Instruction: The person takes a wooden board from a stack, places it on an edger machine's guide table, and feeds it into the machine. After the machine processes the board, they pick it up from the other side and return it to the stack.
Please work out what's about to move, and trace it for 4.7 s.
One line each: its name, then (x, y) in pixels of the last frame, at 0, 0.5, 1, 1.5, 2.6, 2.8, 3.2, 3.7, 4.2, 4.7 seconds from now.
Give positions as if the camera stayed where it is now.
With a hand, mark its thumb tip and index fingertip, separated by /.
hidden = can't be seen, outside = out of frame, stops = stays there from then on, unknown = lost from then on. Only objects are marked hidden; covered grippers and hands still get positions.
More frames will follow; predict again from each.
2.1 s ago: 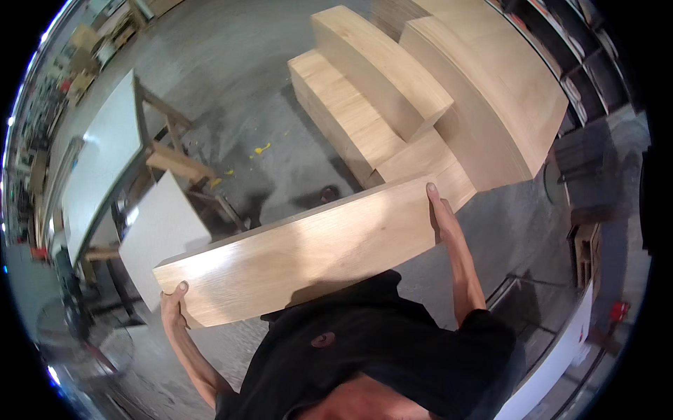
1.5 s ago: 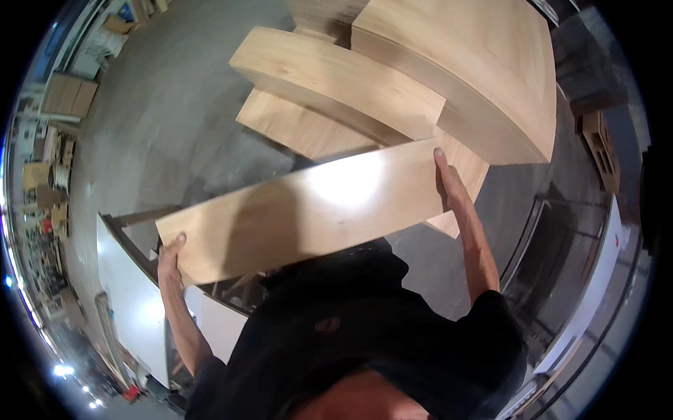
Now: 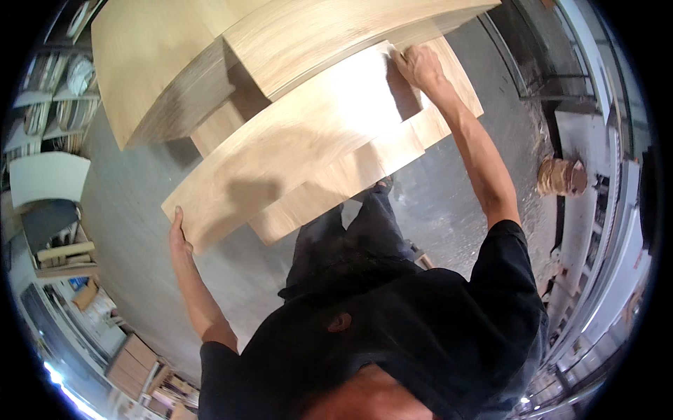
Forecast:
bundle of long wooden boards: (284, 147) (276, 130) (273, 127) (274, 117) (362, 140) (376, 183) (314, 262) (297, 225) (338, 66) (341, 54)
left hand: (178, 207)/(186, 206) (175, 207)/(183, 207) (170, 192)/(177, 192) (160, 193)/(170, 194) (254, 198)/(271, 194) (286, 223)/(295, 214) (257, 308)/(258, 296) (249, 285)/(250, 273) (206, 171)/(212, 169) (230, 129)/(237, 133)
right hand: (384, 53)/(408, 56) (369, 69)/(388, 57) (367, 63)/(379, 55) (393, 94)/(384, 99) (508, 156)/(487, 148) (509, 241)/(508, 241) (205, 297)/(215, 254) (188, 270)/(202, 233) outside (474, 2)/(464, 8)

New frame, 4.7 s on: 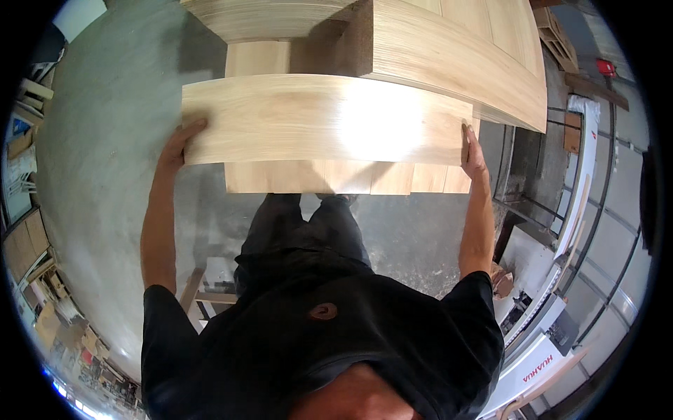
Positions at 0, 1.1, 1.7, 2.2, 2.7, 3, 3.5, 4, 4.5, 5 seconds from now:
bundle of long wooden boards: (328, 118) (518, 205) (518, 205) (518, 205) (518, 205) (518, 205) hidden hidden hidden hidden
long light wooden board: hidden hidden hidden hidden (530, 251) (530, 251) (527, 262) (538, 238) (538, 227) (540, 199)
left hand: (202, 122)/(205, 121) (233, 180)/(234, 186) (388, 183)/(382, 177) (390, 145)/(388, 145) (469, 173)/(465, 165) (498, 171)/(493, 164) (530, 170)/(527, 168) (543, 200)/(539, 195) (541, 175)/(539, 171) (546, 142)/(544, 134)
right hand: (471, 128)/(460, 123) (465, 181)/(457, 178) (431, 245)/(425, 241) (436, 229)/(431, 226) (511, 242)/(509, 237) (521, 242)/(519, 237) (519, 246)/(517, 243) (516, 252)/(514, 250) (521, 237)/(519, 234) (535, 191)/(531, 190)

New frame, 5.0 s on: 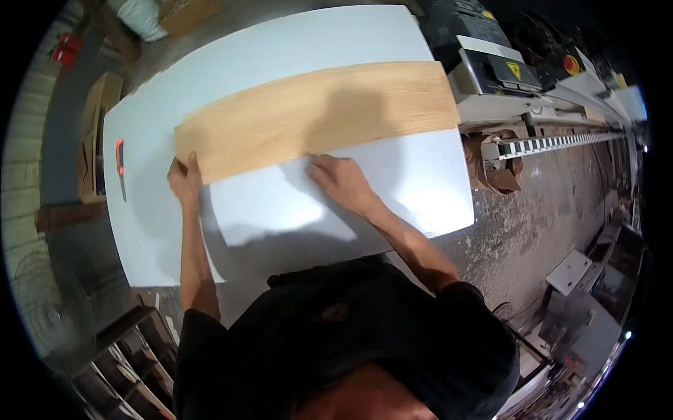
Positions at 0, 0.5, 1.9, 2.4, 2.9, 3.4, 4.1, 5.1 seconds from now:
long light wooden board: (321, 113) (311, 115) (324, 151) (318, 139) (319, 136) (319, 142) (319, 142) hidden
long light wooden board: hidden hidden (559, 102) (559, 102) (559, 102) (489, 82) (482, 69) (347, 164)
left hand: (193, 155)/(188, 156) (193, 157)/(185, 154) (156, 183)/(162, 177) (222, 162)/(204, 147) (213, 163)/(197, 147) (338, 94)/(327, 80) (311, 82)/(303, 78) (217, 218)/(189, 202)
right hand: (311, 172)/(315, 165) (371, 66)/(385, 56) (473, 103)/(453, 107) (332, 123)/(347, 95) (415, 108)/(432, 89) (475, 101)/(490, 92) (521, 86)/(521, 95) (452, 140)/(463, 123)

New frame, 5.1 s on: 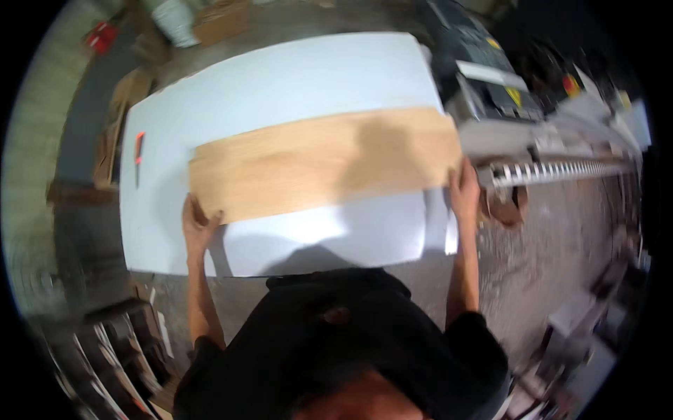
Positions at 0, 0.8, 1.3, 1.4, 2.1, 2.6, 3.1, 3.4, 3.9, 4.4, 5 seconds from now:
long light wooden board: (326, 163) (303, 156) (340, 141) (338, 137) (327, 117) (318, 124) (340, 132) (343, 129) (341, 127) (374, 129) (374, 129)
long light wooden board: hidden hidden (624, 168) (624, 168) (624, 168) (624, 168) (624, 168) (624, 168) (624, 168) (559, 122) (512, 126)
left hand: (220, 212)/(198, 193) (223, 188)/(209, 169) (194, 176)/(193, 169) (193, 176)/(190, 169) (196, 142)/(192, 154) (192, 150)/(189, 159) (246, 147)/(232, 126) (246, 142)/(237, 124) (236, 147)/(227, 128) (237, 141)/(228, 128) (371, 130)/(362, 114)
right hand: (454, 173)/(467, 157) (432, 180)/(445, 151) (424, 164)/(441, 128) (425, 160)/(439, 124) (413, 126)/(424, 131) (411, 126)/(420, 129) (378, 140)/(391, 117) (440, 133)/(456, 123) (433, 137)/(448, 128) (501, 120)/(513, 115) (519, 133)/(529, 131)

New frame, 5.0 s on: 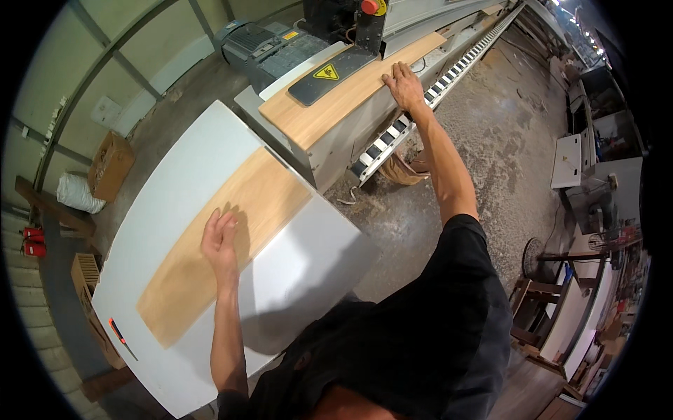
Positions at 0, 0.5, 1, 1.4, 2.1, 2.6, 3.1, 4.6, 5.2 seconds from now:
long light wooden board: (357, 88) (323, 95) (282, 129) (200, 226) (159, 363) (243, 361) (189, 352) (210, 361) outside
left hand: (230, 223)/(219, 211) (246, 178)/(246, 173) (216, 229)/(212, 224) (175, 289)/(176, 288) (166, 317)/(166, 326) (185, 317)/(177, 295) (171, 327)/(143, 299) (154, 328)/(147, 308) (274, 249)/(268, 228)
right hand: (384, 77)/(395, 65) (398, 61)/(408, 55) (397, 64)/(404, 66) (365, 110)/(380, 108) (315, 164)/(339, 166) (473, 256)/(456, 255) (506, 231)/(477, 186) (428, 241)/(415, 231) (461, 349)/(443, 344)

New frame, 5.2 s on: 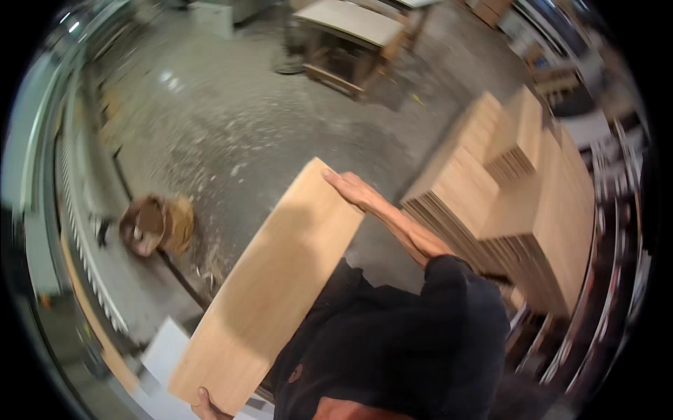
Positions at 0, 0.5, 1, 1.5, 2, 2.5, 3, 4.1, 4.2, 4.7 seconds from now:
long light wooden board: (271, 286) (335, 130) (407, 78) (463, 75) (499, 105) (508, 118) (505, 115) (505, 126) (507, 126) (482, 136)
left hand: (199, 385)/(197, 378) (186, 130)/(183, 134) (341, 8)/(328, 14) (442, 17)/(433, 20) (508, 68)/(500, 69) (521, 92)/(513, 94) (518, 86)/(511, 86) (521, 86)/(514, 87) (521, 86)/(514, 87) (514, 84)/(507, 84)
right hand: (327, 172)/(330, 185) (433, 129)/(424, 147) (487, 160)/(467, 171) (504, 166)/(481, 167) (503, 178)/(482, 179) (505, 176)/(480, 172) (508, 171)/(479, 174) (505, 171)/(492, 174) (506, 171)/(494, 169) (474, 169)/(454, 169)

